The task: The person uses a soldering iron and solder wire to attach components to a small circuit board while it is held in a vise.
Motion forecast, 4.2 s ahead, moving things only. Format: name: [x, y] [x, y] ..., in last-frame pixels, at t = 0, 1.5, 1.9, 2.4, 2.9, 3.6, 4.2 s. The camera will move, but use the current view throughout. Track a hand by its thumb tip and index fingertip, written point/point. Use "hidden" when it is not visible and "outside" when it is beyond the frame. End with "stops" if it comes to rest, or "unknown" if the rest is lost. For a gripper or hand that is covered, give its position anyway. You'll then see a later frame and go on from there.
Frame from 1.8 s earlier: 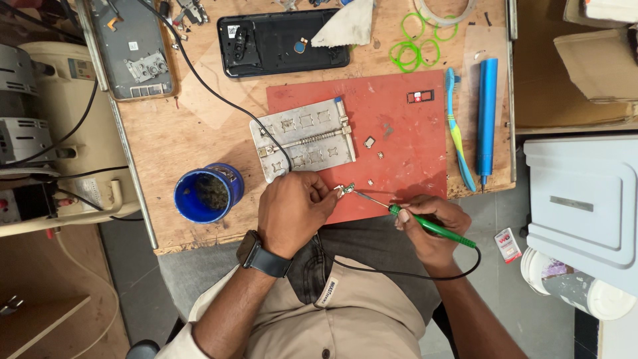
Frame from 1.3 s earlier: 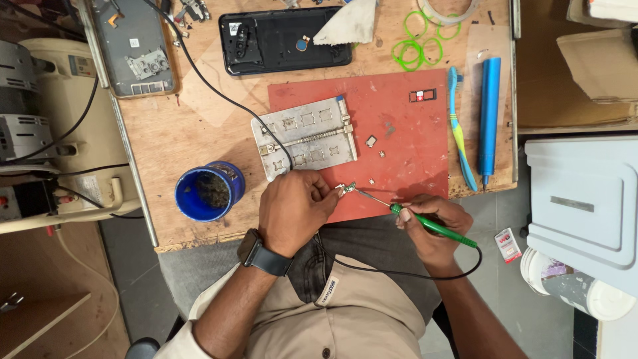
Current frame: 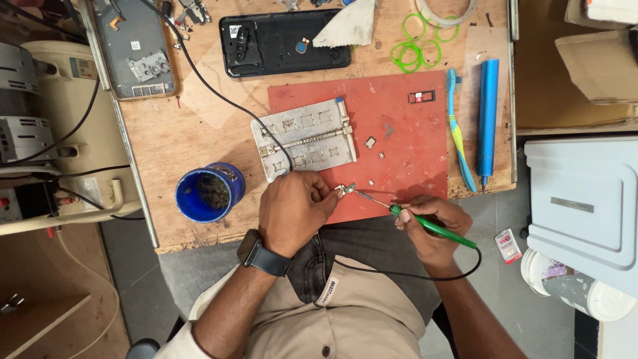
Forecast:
green-handled soldering iron: [419, 219] [418, 220] [418, 220] [418, 221] [423, 218] [409, 236] [416, 235]
right hand: [405, 208]/[409, 213] [404, 208]/[409, 212] [405, 208]/[409, 213] [405, 208]/[409, 212] [411, 206]/[414, 210] [396, 223]/[401, 222] [398, 224]/[405, 224]

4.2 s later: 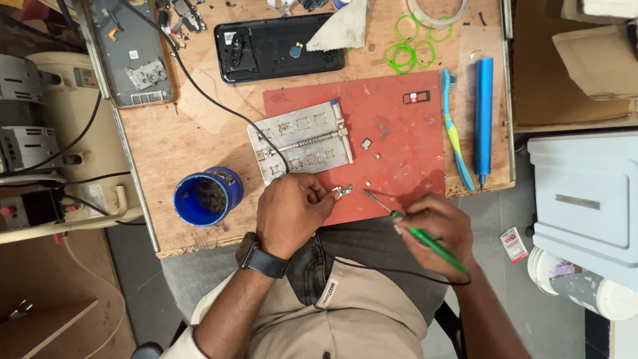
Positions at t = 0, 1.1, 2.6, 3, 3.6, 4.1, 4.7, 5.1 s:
green-handled soldering iron: [416, 233] [434, 173] [436, 170] [436, 169] [424, 210] [418, 209] stops
right hand: [398, 222]/[405, 222] [421, 170]/[430, 162] [426, 164]/[431, 160] [425, 163]/[431, 158] [411, 198]/[416, 205] [405, 195]/[410, 203] stops

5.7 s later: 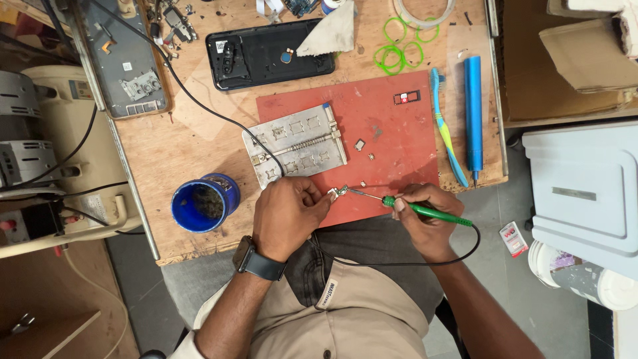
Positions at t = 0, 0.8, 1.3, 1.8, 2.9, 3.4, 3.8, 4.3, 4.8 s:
left hand: [331, 198]/[317, 206] [330, 198]/[316, 207] [330, 198]/[316, 207] [329, 199]/[315, 203] [329, 199]/[315, 201] [328, 199]/[314, 201] [329, 202]/[314, 191] stops

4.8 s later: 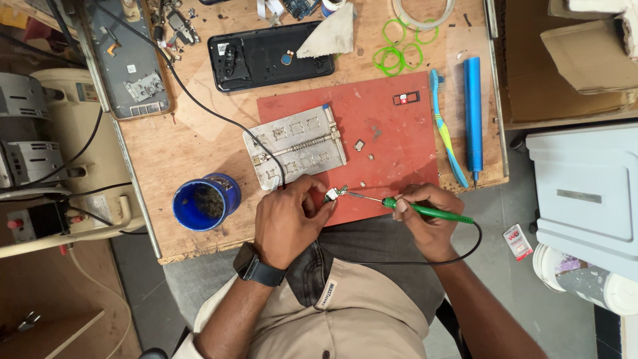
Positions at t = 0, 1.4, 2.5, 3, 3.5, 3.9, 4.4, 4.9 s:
green-handled soldering iron: [413, 208] [404, 208] [441, 195] [446, 192] [441, 199] [467, 186] [455, 185] [443, 186]
small circuit board: [335, 193] [333, 187] [341, 183] stops
left hand: [330, 204]/[320, 191] [329, 195]/[315, 202] [323, 182]/[320, 177] [326, 159]/[326, 146] [306, 160]/[307, 151] [316, 166]/[311, 161] [330, 201]/[326, 196] [348, 216]/[348, 189]
right hand: [401, 198]/[405, 204] [390, 203]/[395, 199] [429, 188]/[438, 186] [438, 183]/[445, 184] [435, 187]/[441, 189] [460, 177]/[472, 177] [449, 178]/[457, 177] [430, 181]/[438, 176]

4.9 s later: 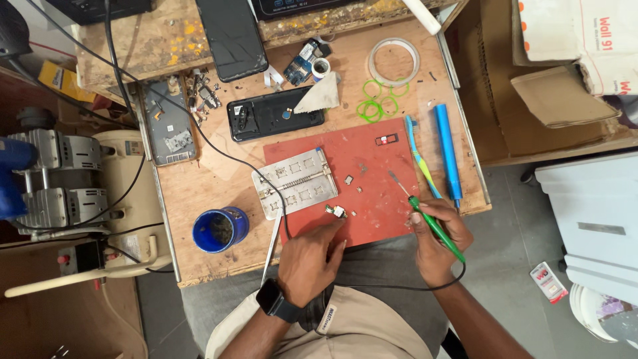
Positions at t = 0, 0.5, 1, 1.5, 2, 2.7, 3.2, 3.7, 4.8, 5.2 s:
green-handled soldering iron: [427, 216] [424, 216] [400, 235] [392, 242] [391, 243] [388, 243] [388, 244] [390, 242] [387, 247] [384, 248]
left hand: [341, 244]/[342, 220] [329, 230]/[330, 207] [323, 230]/[312, 243] [330, 229]/[316, 255] stops
right hand: [415, 213]/[421, 208] [415, 214]/[416, 208] [388, 231]/[392, 224] [378, 235]/[384, 236] [376, 237]/[382, 236] [373, 238]/[381, 239] [373, 238]/[379, 238] [374, 234]/[380, 238] [370, 235]/[380, 243] [368, 240]/[376, 241]

